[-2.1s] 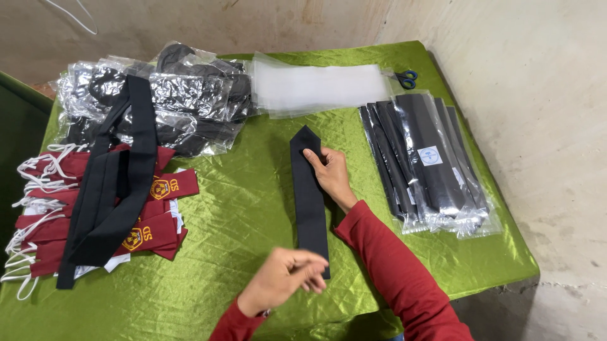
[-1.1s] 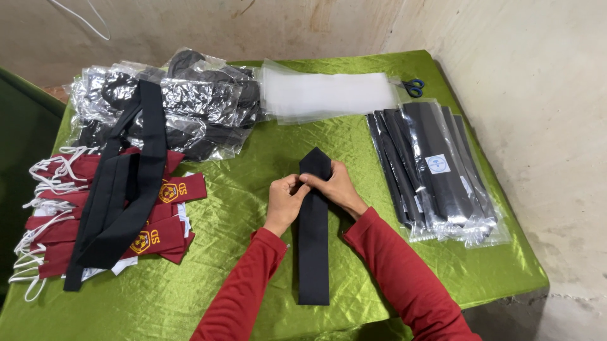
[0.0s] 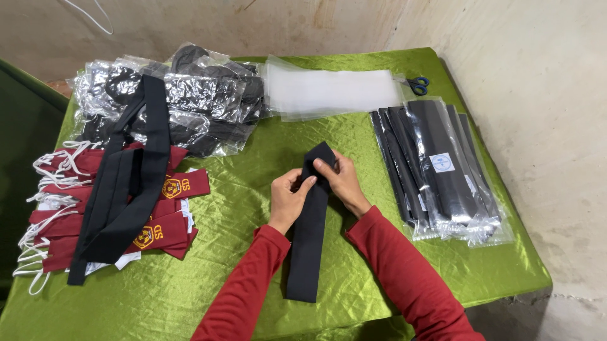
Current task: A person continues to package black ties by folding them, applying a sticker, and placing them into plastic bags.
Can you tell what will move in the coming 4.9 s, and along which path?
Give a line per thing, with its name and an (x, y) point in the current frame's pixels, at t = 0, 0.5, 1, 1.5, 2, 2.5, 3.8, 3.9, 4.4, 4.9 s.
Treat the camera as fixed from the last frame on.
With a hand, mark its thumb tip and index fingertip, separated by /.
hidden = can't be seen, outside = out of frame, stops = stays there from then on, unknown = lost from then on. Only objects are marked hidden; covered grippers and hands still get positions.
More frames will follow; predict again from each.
folded black necktie: (310, 223) (310, 215) (344, 183) (323, 204) (350, 182) (327, 195) (307, 208) (306, 208) (309, 215) (310, 218)
left hand: (314, 179)/(314, 176) (313, 176)/(306, 159) (339, 252)/(333, 253) (321, 188)/(319, 182) (334, 242)/(335, 232) (330, 196)/(333, 181) (298, 169)/(300, 172) (295, 170)/(296, 171) (305, 176)/(303, 177) (312, 180)/(307, 180)
right hand: (315, 157)/(317, 163) (310, 161)/(314, 173) (358, 134)/(356, 150) (327, 149)/(329, 161) (362, 135)/(363, 152) (322, 151)/(328, 164) (307, 157)/(312, 179) (307, 156)/(311, 177) (298, 164)/(307, 171) (316, 147)/(315, 158)

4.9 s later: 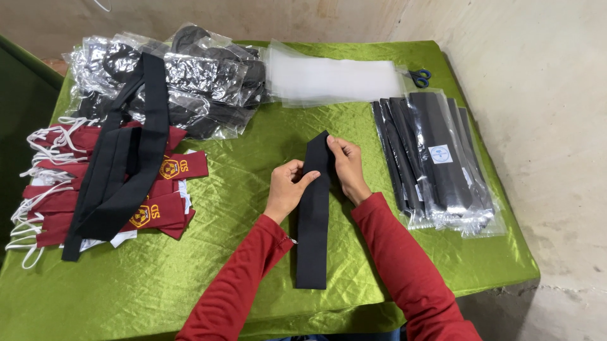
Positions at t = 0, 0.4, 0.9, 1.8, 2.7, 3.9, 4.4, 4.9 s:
folded black necktie: (314, 210) (315, 210) (324, 187) (318, 193) (305, 199) (317, 212) (286, 184) (308, 196)
left hand: (318, 172)/(313, 172) (319, 172)/(316, 166) (335, 194)/(329, 197) (300, 160)/(300, 164) (305, 161)/(299, 171) (306, 165)/(305, 178) (260, 149)/(266, 160) (293, 153)/(293, 169)
right hand: (323, 139)/(322, 150) (329, 138)/(325, 146) (330, 139)/(331, 156) (314, 142)/(316, 158) (306, 150)/(305, 162) (310, 151)/(313, 167) (291, 219)/(302, 223) (309, 153)/(312, 165)

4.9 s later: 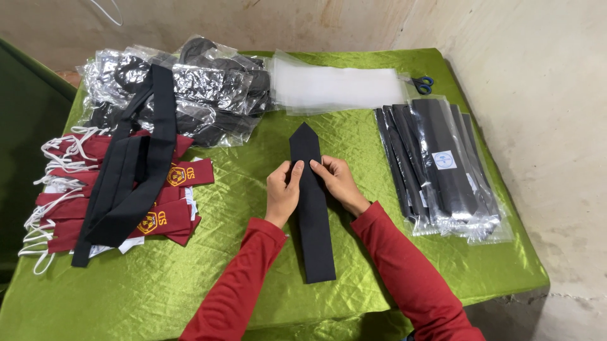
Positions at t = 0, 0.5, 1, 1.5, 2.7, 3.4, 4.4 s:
folded black necktie: (312, 204) (311, 212) (313, 219) stops
left hand: (297, 160)/(297, 177) (302, 163)/(302, 157) (301, 164)/(302, 167) (305, 163)/(307, 163) (303, 164)/(305, 178) (305, 165)/(301, 181) (306, 167)/(304, 185)

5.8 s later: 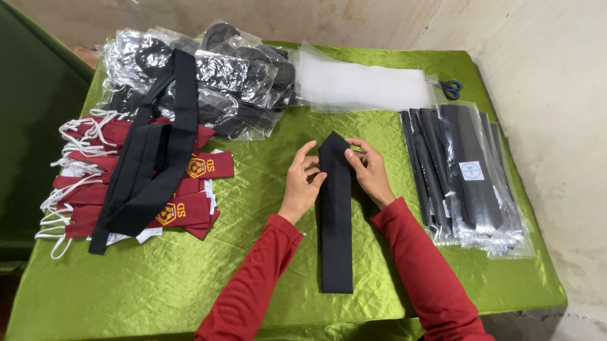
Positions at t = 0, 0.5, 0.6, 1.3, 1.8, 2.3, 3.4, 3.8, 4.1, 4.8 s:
folded black necktie: (336, 213) (335, 217) (332, 216) (331, 218) (335, 220) (351, 221) stops
white square logo sticker: hidden hidden hidden hidden (202, 157) (272, 161) (334, 158) (338, 164) (338, 173) (340, 170)
left hand: (322, 175)/(312, 142) (337, 202)/(311, 158) (330, 196)/(302, 156) (203, 159)/(200, 151) (205, 154)/(197, 149) (259, 152)/(257, 141) (329, 163)/(331, 160) (329, 167)/(329, 153) (329, 166)/(335, 161) (332, 164)/(328, 160)
right hand: (348, 150)/(344, 143) (335, 156)/(341, 141) (332, 156)/(338, 140) (333, 154)/(336, 143) (337, 154)/(337, 146) (341, 148)/(341, 142) (340, 161)/(339, 160) (342, 158)/(344, 150) (337, 163)/(338, 154) (344, 168)/(342, 170)

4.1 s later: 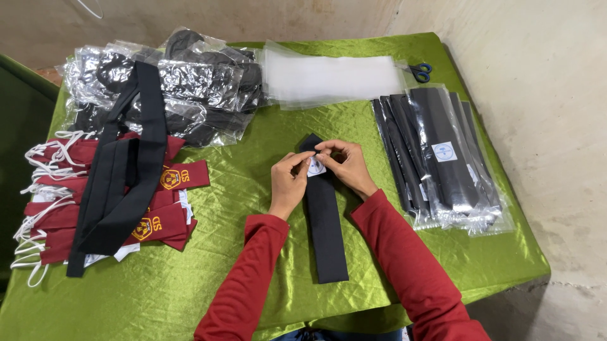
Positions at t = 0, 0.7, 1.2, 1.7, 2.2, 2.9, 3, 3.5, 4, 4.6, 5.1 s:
clear plastic bag: hidden hidden hidden hidden hidden hidden hidden (337, 82) (335, 80) (337, 77) (297, 68)
left hand: (308, 160)/(314, 154) (311, 158)/(307, 154) (305, 162)/(304, 152) (305, 163)/(304, 154) (302, 161)/(304, 155) (277, 150)/(280, 146) (280, 151)/(283, 147) (284, 156)/(288, 152) (284, 156)/(288, 151) (287, 155)/(290, 149) (316, 156)/(299, 133)
right hand: (316, 156)/(316, 147) (323, 160)/(320, 162) (323, 160)/(327, 168) (323, 158)/(329, 165) (325, 156)/(328, 163) (346, 119)/(345, 121) (347, 109)/(345, 102) (332, 102)/(336, 104) (331, 96)/(331, 95) (335, 83)/(336, 85) (322, 26)/(316, 31)

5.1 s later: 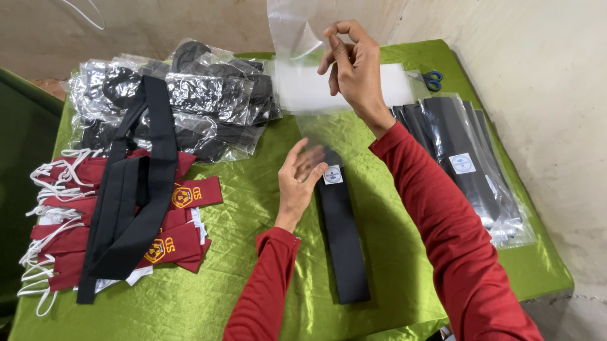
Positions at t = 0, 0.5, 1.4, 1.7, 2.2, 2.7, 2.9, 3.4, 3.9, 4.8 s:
folded black necktie: (341, 225) (341, 225) (341, 225) (341, 225) (337, 229) (337, 234) (337, 235) (344, 235) (341, 253) (339, 250)
white square logo sticker: (332, 174) (332, 174) (332, 174) (332, 174) (325, 178) (326, 182) (324, 183) (342, 184) (321, 201) (321, 198)
clear plastic bag: (305, 76) (300, 138) (308, 147) (303, 140) (300, 134) (298, 131) (311, 135) (304, 138) (290, 138) (291, 140)
left hand: (325, 164)/(306, 140) (301, 159)/(296, 151) (321, 169)/(292, 149) (293, 161)/(294, 159) (285, 161)/(289, 153) (297, 158)/(295, 156) (300, 162)/(298, 160) (312, 171)/(301, 174) (290, 161)/(278, 156) (291, 160)/(276, 155)
right hand: (332, 35)/(325, 40) (321, 134)/(320, 118) (332, 158)/(334, 159) (331, 163)/(334, 152) (323, 177)/(336, 168) (321, 178)/(335, 143) (317, 178)/(332, 143) (338, 175)/(336, 168) (316, 195)/(322, 169) (316, 194)/(333, 160)

